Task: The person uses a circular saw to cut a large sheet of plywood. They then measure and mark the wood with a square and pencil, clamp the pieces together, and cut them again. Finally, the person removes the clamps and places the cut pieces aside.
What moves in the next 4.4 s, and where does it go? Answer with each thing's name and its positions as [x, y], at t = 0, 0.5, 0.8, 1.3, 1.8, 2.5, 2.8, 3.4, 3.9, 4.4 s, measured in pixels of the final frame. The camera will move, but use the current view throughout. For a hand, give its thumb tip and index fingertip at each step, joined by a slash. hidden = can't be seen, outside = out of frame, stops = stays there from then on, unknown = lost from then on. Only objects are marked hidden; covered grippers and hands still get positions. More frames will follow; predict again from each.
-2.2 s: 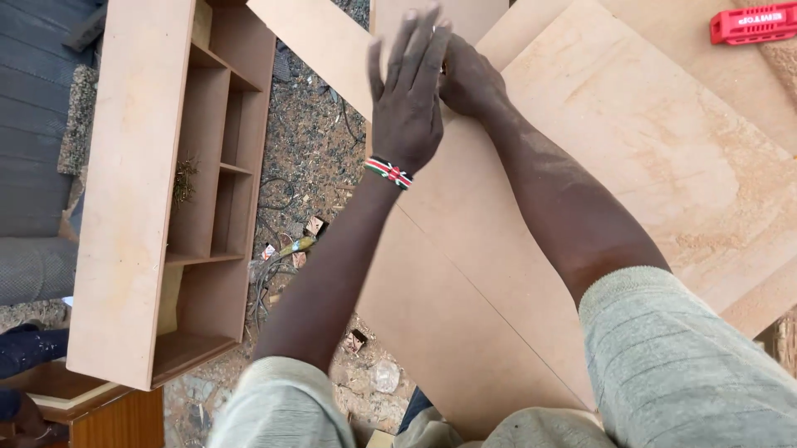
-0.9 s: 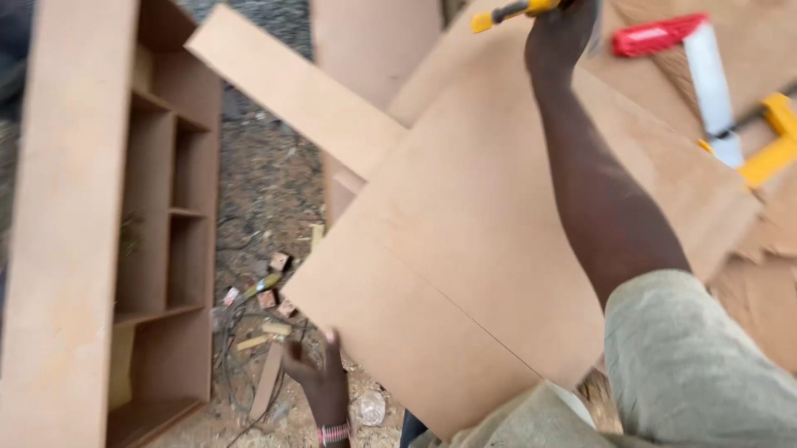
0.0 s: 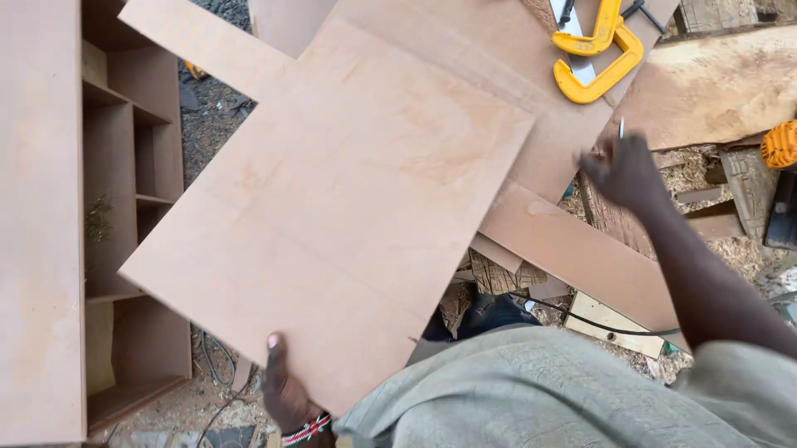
rectangular plywood sheet with pencil line: [330, 205] [274, 407] [274, 434] [211, 386] [379, 192] [396, 176] [399, 186] [405, 198] [394, 220] [363, 206]
long narrow plywood strip: [523, 224] [474, 192] [517, 187] [541, 136] [513, 199] [430, 207] [440, 206] [438, 216] [436, 224] [496, 247]
thin silver pencil: [621, 128] hidden hidden hidden hidden hidden hidden [547, 227] hidden hidden
left hand: [273, 338]/[275, 325] outside outside outside [334, 306]/[337, 300] [336, 264]/[340, 267] [335, 265]/[340, 267] [339, 278]/[340, 278] [379, 268]/[341, 248] [467, 241]/[420, 215]
right hand: [575, 150]/[609, 167] [562, 214]/[590, 241] [587, 186]/[603, 214] [600, 155]/[626, 202] [595, 218]/[625, 254] [533, 236]/[551, 262] [534, 229]/[549, 252] [525, 236]/[533, 244] [553, 240]/[557, 243] [793, 358]/outside

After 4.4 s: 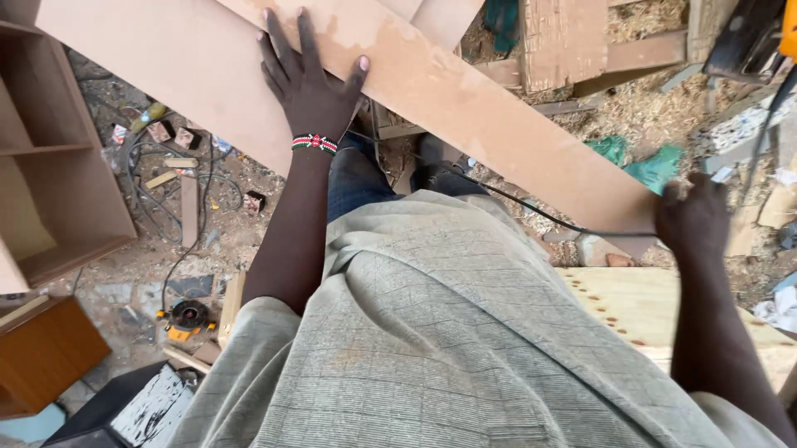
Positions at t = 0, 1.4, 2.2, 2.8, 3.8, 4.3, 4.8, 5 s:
long narrow plywood strip: [405, 68] [379, 3] outside outside [388, 2] [387, 1] outside outside
left hand: [367, 57]/[300, 14] [328, 74]/outside [324, 63]/outside [317, 58]/outside [313, 50]/outside stops
right hand: [672, 184]/[688, 177] [497, 66]/[513, 110] [421, 42]/[435, 80] [414, 41]/[426, 78] stops

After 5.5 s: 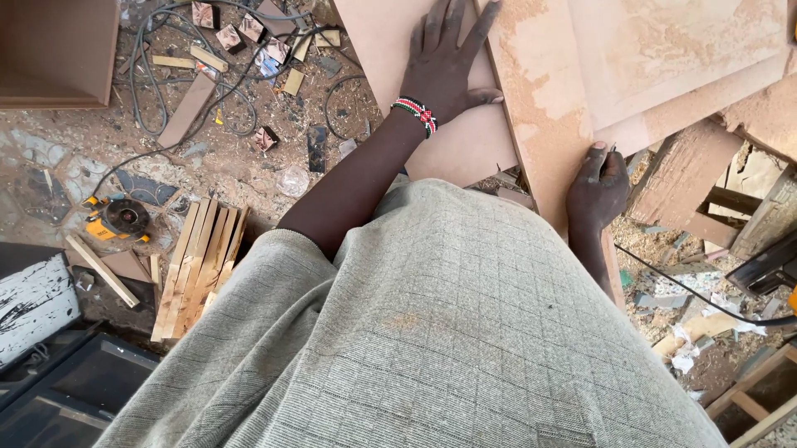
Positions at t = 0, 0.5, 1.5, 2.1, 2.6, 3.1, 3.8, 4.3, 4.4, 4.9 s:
rectangular plywood sheet with pencil line: [575, 35] [575, 35] [575, 35] outside [599, 49] [698, 129] [698, 129] [592, 49] [590, 51] [597, 44]
long narrow plywood strip: [538, 62] [540, 68] [587, 110] stops
yellow C-clamp: hidden hidden outside outside outside [675, 179] [689, 195] [650, 159] [650, 157] [645, 149]
thin silver pencil: [613, 147] [615, 148] hidden hidden hidden [698, 161] [679, 156] [671, 143] [669, 141] [659, 131]
left hand: [509, 100]/[492, 7] [509, 98]/[493, 7] [481, 113]/[466, 34] [427, 155]/[388, 135] [441, 160]/[428, 155] [589, 178]/[654, 169] [717, 234]/[759, 141] [422, 163]/[406, 151] [426, 165]/[430, 151] [425, 161]/[436, 164]
right hand: [604, 147]/[591, 176] [604, 147]/[595, 179] outside unknown

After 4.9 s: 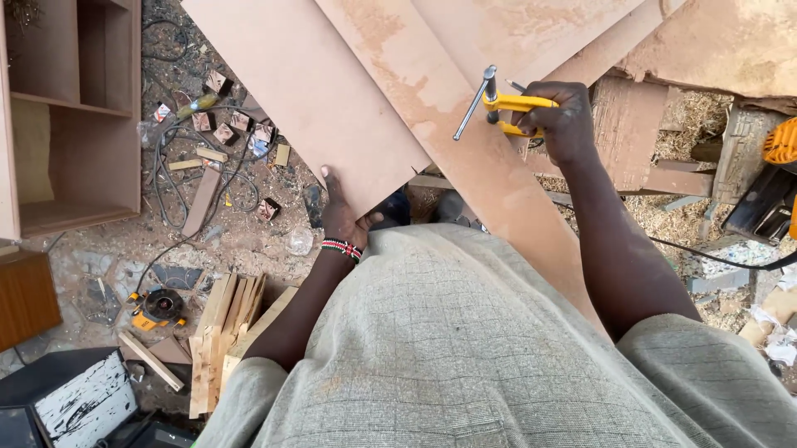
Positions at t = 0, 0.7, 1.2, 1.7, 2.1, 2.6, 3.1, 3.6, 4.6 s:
yellow C-clamp: [513, 106] [507, 90] [508, 87] [509, 92] [507, 87] [506, 81] [504, 75] [509, 83] [518, 98]
left hand: [324, 170]/[357, 176] [323, 169]/[360, 179] [340, 151]/[316, 148] [470, 77]/[473, 33] [555, 101]/[571, 37] [569, 113]/[580, 37] [567, 127]/[568, 103] [584, 146]/[595, 50] [551, 18]/[543, 30]
right hand: [530, 123]/[514, 122] [523, 117]/[507, 109] [521, 117]/[508, 110] [525, 118]/[505, 108] [526, 106]/[541, 108] [523, 112]/[544, 108] [527, 118]/[509, 108] [524, 107]/[511, 106] [523, 124]/[492, 104]

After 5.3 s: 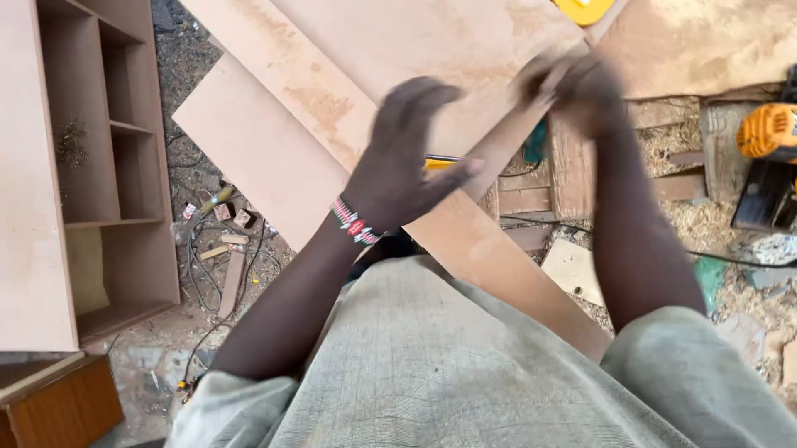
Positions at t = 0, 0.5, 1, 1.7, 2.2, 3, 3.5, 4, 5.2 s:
long narrow plywood strip: [330, 106] [330, 106] [353, 104] [305, 57] [294, 46] stops
yellow C-clamp: [583, 10] hidden hidden outside outside outside outside outside outside
left hand: [477, 164]/[458, 97] [256, 98]/[242, 86] [221, 22]/[223, 74] [211, 16]/[224, 75] [206, 3]/[218, 68] outside outside outside outside

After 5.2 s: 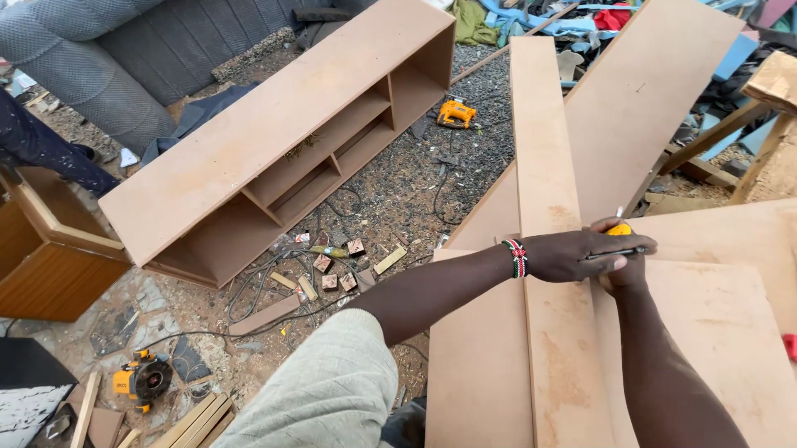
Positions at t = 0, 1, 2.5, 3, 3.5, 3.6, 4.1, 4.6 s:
yellow C-clamp: [619, 234] [684, 315] hidden hidden hidden hidden hidden hidden
left hand: [626, 260]/[656, 245] outside [475, 407]/[466, 382] [457, 390]/[434, 403] [456, 445]/outside outside outside outside
right hand: [615, 224]/[595, 224] outside unknown

